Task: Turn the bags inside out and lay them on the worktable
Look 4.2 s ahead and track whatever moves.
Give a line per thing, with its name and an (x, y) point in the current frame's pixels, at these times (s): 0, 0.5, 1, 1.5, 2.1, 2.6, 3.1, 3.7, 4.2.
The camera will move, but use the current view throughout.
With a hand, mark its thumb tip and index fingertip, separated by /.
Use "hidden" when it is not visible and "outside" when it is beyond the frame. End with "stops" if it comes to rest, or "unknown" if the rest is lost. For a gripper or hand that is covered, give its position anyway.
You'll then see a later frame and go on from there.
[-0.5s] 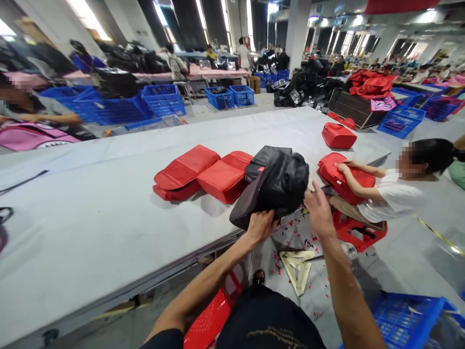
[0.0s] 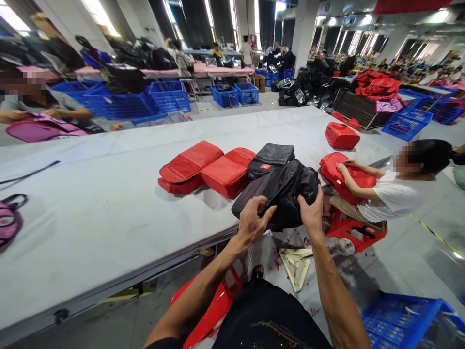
blue checkered backpack with black lining: (278, 196) (275, 199) (265, 194) (259, 202) (276, 218) (305, 258) (322, 256) (352, 237) (339, 241)
left hand: (273, 209)/(269, 205) (266, 213)/(268, 205) (234, 186)/(235, 187) (232, 222)/(240, 219) (261, 240)/(262, 242) (278, 288)/(282, 287) (315, 264)/(336, 252) (343, 232)/(335, 231) (344, 225)/(335, 227)
right hand: (300, 196)/(318, 185) (295, 201)/(311, 187) (286, 199)/(293, 181) (293, 212)/(289, 190) (305, 226)/(325, 207) (345, 291)/(351, 273) (358, 296)/(357, 280) (358, 243)/(353, 254) (353, 231)/(350, 245)

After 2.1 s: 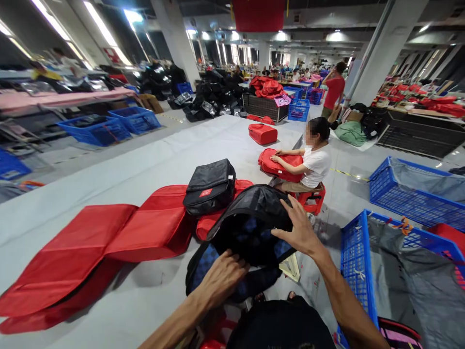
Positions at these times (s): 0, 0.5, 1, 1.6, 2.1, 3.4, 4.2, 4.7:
blue checkered backpack with black lining: (243, 240) (287, 254) (298, 242) (308, 210) (303, 218) (307, 233) (302, 233) (301, 239)
left hand: (241, 272)/(245, 272) (282, 299)/(285, 294) (297, 251)/(306, 229) (302, 210)/(297, 212) (301, 204)/(296, 209) (306, 207)/(300, 218) (285, 209)/(277, 219) (280, 215)/(272, 225)
right hand: (273, 228)/(279, 201) (324, 254)/(320, 238) (332, 249)/(327, 239) (315, 210)/(316, 220) (308, 203)/(312, 215) unknown

